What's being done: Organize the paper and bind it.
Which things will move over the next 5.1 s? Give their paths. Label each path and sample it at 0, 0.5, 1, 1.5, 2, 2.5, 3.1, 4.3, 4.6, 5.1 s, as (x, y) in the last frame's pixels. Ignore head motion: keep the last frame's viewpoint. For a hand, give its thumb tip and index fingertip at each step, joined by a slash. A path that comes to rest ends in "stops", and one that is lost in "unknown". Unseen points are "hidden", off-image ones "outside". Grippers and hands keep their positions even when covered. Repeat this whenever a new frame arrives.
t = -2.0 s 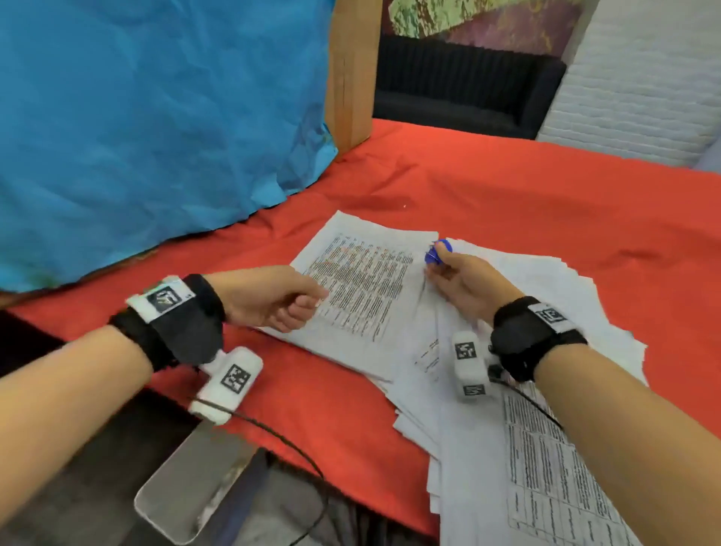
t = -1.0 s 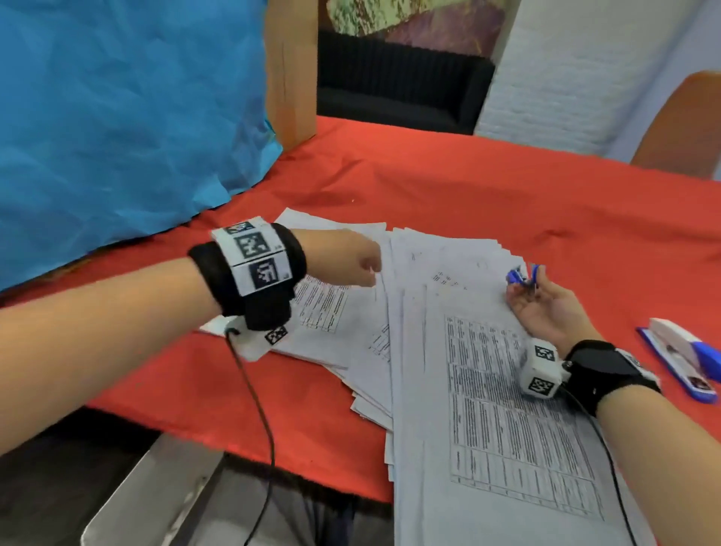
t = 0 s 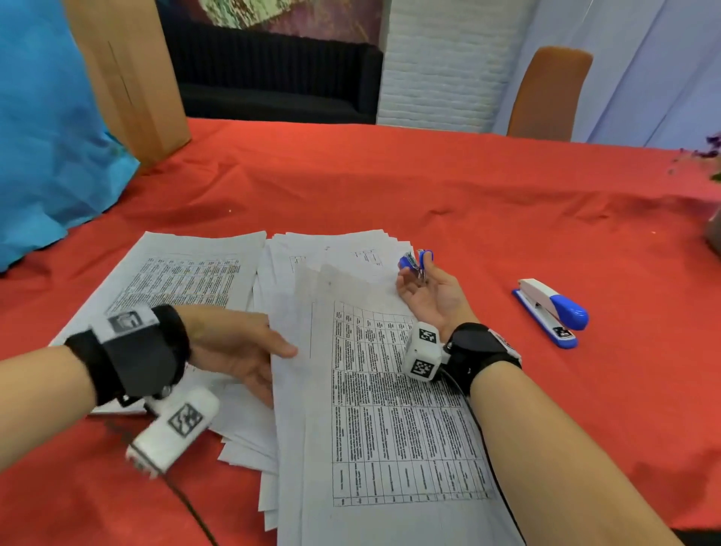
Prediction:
small blue staple remover: (413, 263) (481, 299) stops
blue and white stapler: (552, 311) (552, 311) (552, 311) (552, 311) (552, 311) (552, 311) hidden (532, 140) (462, 133) (497, 121)
set of printed sheets: (394, 400) (328, 291) (356, 159) (372, 159) (376, 166) (366, 161) (368, 167) (392, 308) (387, 315) (365, 302)
left hand: (299, 362)/(324, 371) (265, 243)/(267, 230) (269, 87)/(270, 48) (300, 74)/(300, 77) (305, 86)/(302, 74) (284, 46)/(299, 7) (279, 102)/(294, 108) (375, 215)/(367, 228) (383, 212)/(372, 231) (342, 197)/(343, 213)
right hand: (423, 257)/(410, 262) (446, 262)/(463, 250) (414, 129)/(424, 104) (416, 97)/(422, 92) (419, 109)/(426, 99) (458, 64)/(463, 24) (397, 151)/(401, 138) (501, 139)/(510, 138) (439, 125)/(441, 150) (486, 98)/(477, 123)

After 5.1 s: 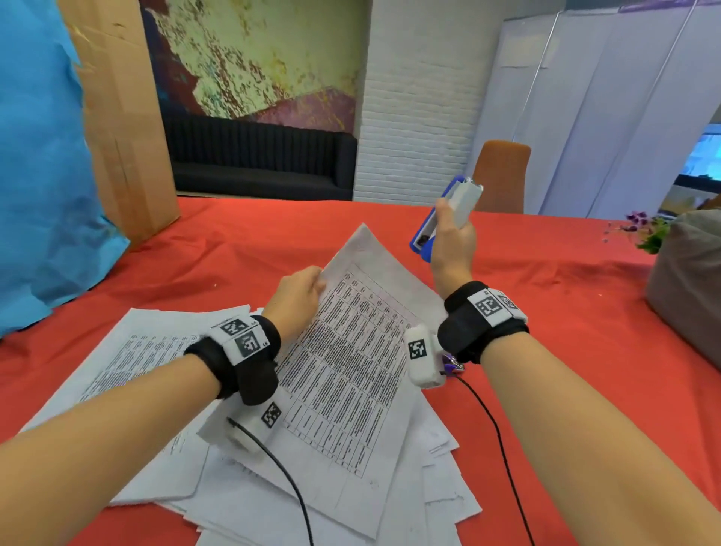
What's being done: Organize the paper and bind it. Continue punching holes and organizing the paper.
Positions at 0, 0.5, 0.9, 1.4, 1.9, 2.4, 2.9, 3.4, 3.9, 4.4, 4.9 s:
small blue staple remover: (452, 366) (452, 366) (436, 360) (369, 325) (318, 345) (293, 354) (296, 351) (326, 339) (314, 330) (338, 357) (333, 358)
blue and white stapler: (446, 217) (490, 357) (497, 357) (507, 356) stops
set of printed sheets: (341, 377) (138, 372) (110, 383) stops
set of printed sheets: (259, 501) (259, 501) (259, 501) (361, 448) (355, 461) stops
left hand: (321, 277)/(322, 291) (104, 298)/(109, 289) (318, 349)/(283, 356) (310, 376)/(314, 373) (306, 364)/(302, 366) (300, 370)/(300, 366) (307, 370)/(299, 358) (309, 368)/(295, 356) (317, 344)/(325, 333) (336, 370)/(321, 367) (342, 378)/(329, 371)
right hand: (436, 199)/(431, 217) (472, 341)/(493, 339) (439, 376)/(435, 350) (365, 333)/(363, 332) (330, 354)/(321, 335) (318, 358)/(311, 354) (314, 360)/(311, 354) (333, 343)/(330, 342) (327, 335)/(317, 322) (352, 367)/(340, 355) (348, 365)/(340, 359)

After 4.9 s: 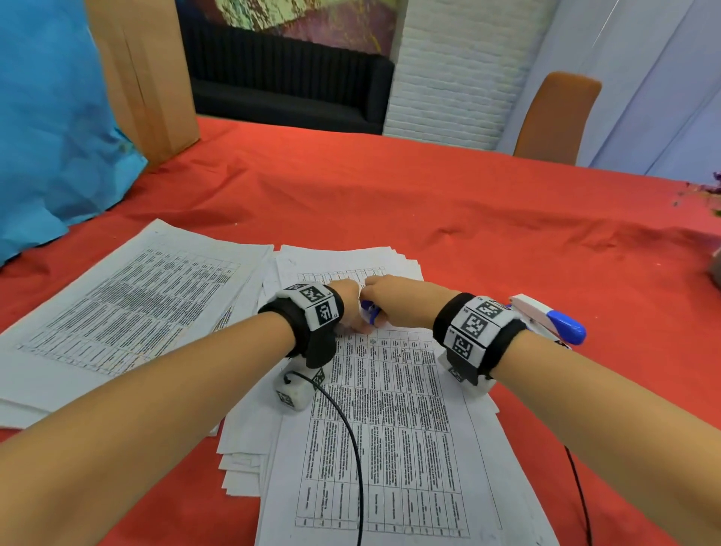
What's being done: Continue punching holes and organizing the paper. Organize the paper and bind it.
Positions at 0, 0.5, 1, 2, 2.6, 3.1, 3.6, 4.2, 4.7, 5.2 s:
small blue staple remover: (370, 310) (370, 315) (390, 298) (415, 308) (419, 304) (432, 277) (296, 243) (264, 308) (395, 304) (423, 295)
left hand: (371, 328)/(357, 319) (371, 327)/(357, 317) (377, 326)/(356, 309) (392, 320)/(382, 313) (405, 328)/(384, 314) (397, 276)/(392, 308) (242, 286)/(223, 288) outside (35, 458)/(31, 471) (359, 286)/(339, 293)
right hand: (377, 315)/(369, 307) (370, 315)/(370, 312) (390, 300)/(384, 300) (413, 320)/(402, 301) (413, 309)/(409, 308) (424, 278)/(415, 278) (311, 227)/(303, 236) (323, 268)/(317, 276) (422, 273)/(408, 281) (435, 278)/(416, 284)

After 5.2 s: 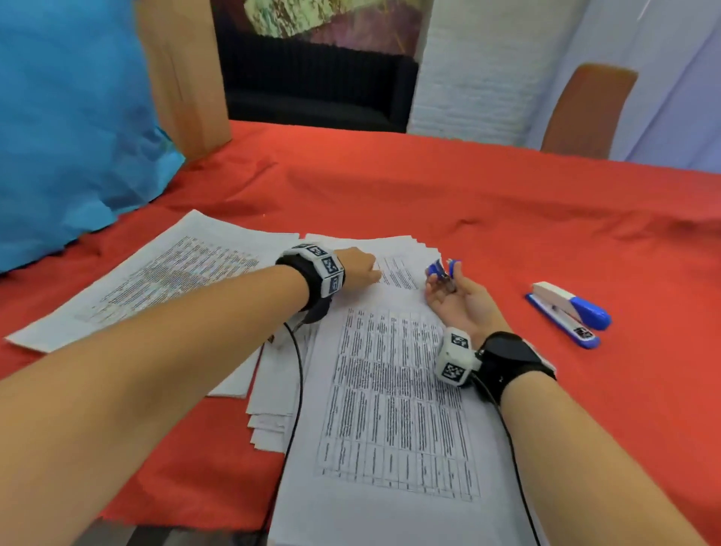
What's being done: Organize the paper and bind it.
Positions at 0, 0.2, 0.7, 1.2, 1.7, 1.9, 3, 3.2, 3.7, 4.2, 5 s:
small blue staple remover: (442, 272) (445, 271) (446, 274) (469, 285) (496, 297) (508, 303) stops
blue and white stapler: (568, 313) (568, 313) (568, 313) (568, 313) (568, 313) (568, 313) (568, 313) (568, 313) (568, 313) (563, 277) (554, 211)
set of printed sheets: (397, 392) (397, 392) (396, 385) (381, 280) (424, 105) (411, 178) (434, 102) (417, 156) (418, 152) (452, 87) (396, 303)
left hand: (380, 270)/(361, 277) (377, 280)/(354, 283) (350, 327)/(364, 326) (316, 203)/(322, 213) (333, 45)/(342, 41) (330, 95)/(327, 92) (349, 66)/(359, 66) (337, 102)/(338, 92) (330, 66)/(349, 28) (330, 31)/(340, 42) (388, 213)/(379, 230)
right hand: (455, 262)/(436, 268) (455, 263)/(435, 268) (444, 269)/(436, 273) (457, 233)/(443, 250) (483, 114)/(492, 90) (466, 152)/(480, 123) (460, 104)/(464, 98) (455, 138)/(470, 132) (497, 82)/(505, 50) (472, 119)/(481, 95) (545, 225)/(575, 212)

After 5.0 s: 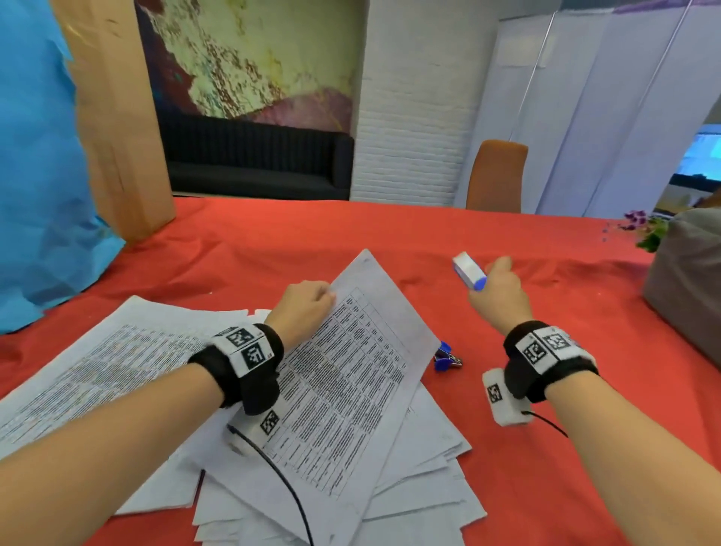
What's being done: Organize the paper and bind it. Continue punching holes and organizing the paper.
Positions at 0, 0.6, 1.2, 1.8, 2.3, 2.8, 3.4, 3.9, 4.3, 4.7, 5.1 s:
small blue staple remover: (446, 359) (446, 359) (446, 359) (446, 359) (446, 359) (446, 359) (446, 359) (430, 344) (418, 332) (314, 292) (311, 358)
blue and white stapler: (472, 274) (369, 228) (407, 323) (429, 333) stops
set of printed sheets: (332, 392) (323, 403) (161, 386) (81, 392) stops
set of printed sheets: (411, 439) (411, 439) (411, 439) (411, 439) (411, 439) (331, 427) (340, 414) (357, 419) (361, 416) (364, 424) (378, 447)
left hand: (329, 289)/(321, 307) (336, 289)/(328, 311) (123, 312)/(124, 322) (242, 373)/(249, 328) (229, 352)/(232, 333) (256, 360)/(250, 355) (278, 350)/(270, 344) (264, 349)/(261, 329) (289, 358)/(276, 338) (296, 339)/(288, 326) (297, 375)/(296, 372)
right hand: (468, 285)/(490, 272) (368, 214)/(373, 246) (396, 308)/(414, 321) (269, 322)/(282, 300) (268, 354)/(274, 327) (315, 382)/(324, 337) (315, 366)/(326, 338) (438, 379)/(438, 365) (428, 348)/(432, 335) (323, 289)/(319, 293) (318, 373)/(321, 354)

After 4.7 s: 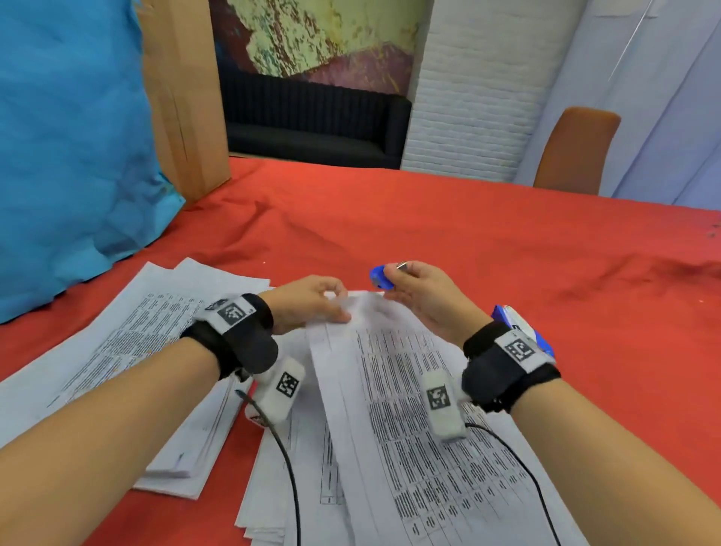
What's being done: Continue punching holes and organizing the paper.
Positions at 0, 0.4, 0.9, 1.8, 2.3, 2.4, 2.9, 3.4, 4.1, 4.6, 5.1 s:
small blue staple remover: (385, 276) (373, 345) (368, 336) (358, 349) (378, 334) (380, 335) (409, 307) (392, 319) (390, 349) (397, 344) (407, 333)
set of printed sheets: (434, 433) (437, 452) (437, 448) (436, 453) (433, 454) (435, 454) (420, 464) stops
left hand: (353, 321)/(345, 306) (350, 358)/(346, 352) (349, 356)/(349, 341) (359, 360)/(352, 339) (358, 361)/(364, 341) (358, 360)/(366, 336) (364, 323)/(369, 302) (383, 323)/(398, 328) (383, 365)/(369, 355) (391, 363)/(368, 343) (390, 363)/(368, 340)
right hand: (386, 270)/(381, 273) (371, 358)/(375, 337) (373, 348)/(360, 334) (371, 350)/(359, 344) (377, 344)/(369, 339) (377, 343)/(369, 338) (402, 313)/(395, 307) (395, 330)/(383, 312) (396, 358)/(383, 346) (397, 356)/(389, 344) (405, 340)/(398, 336)

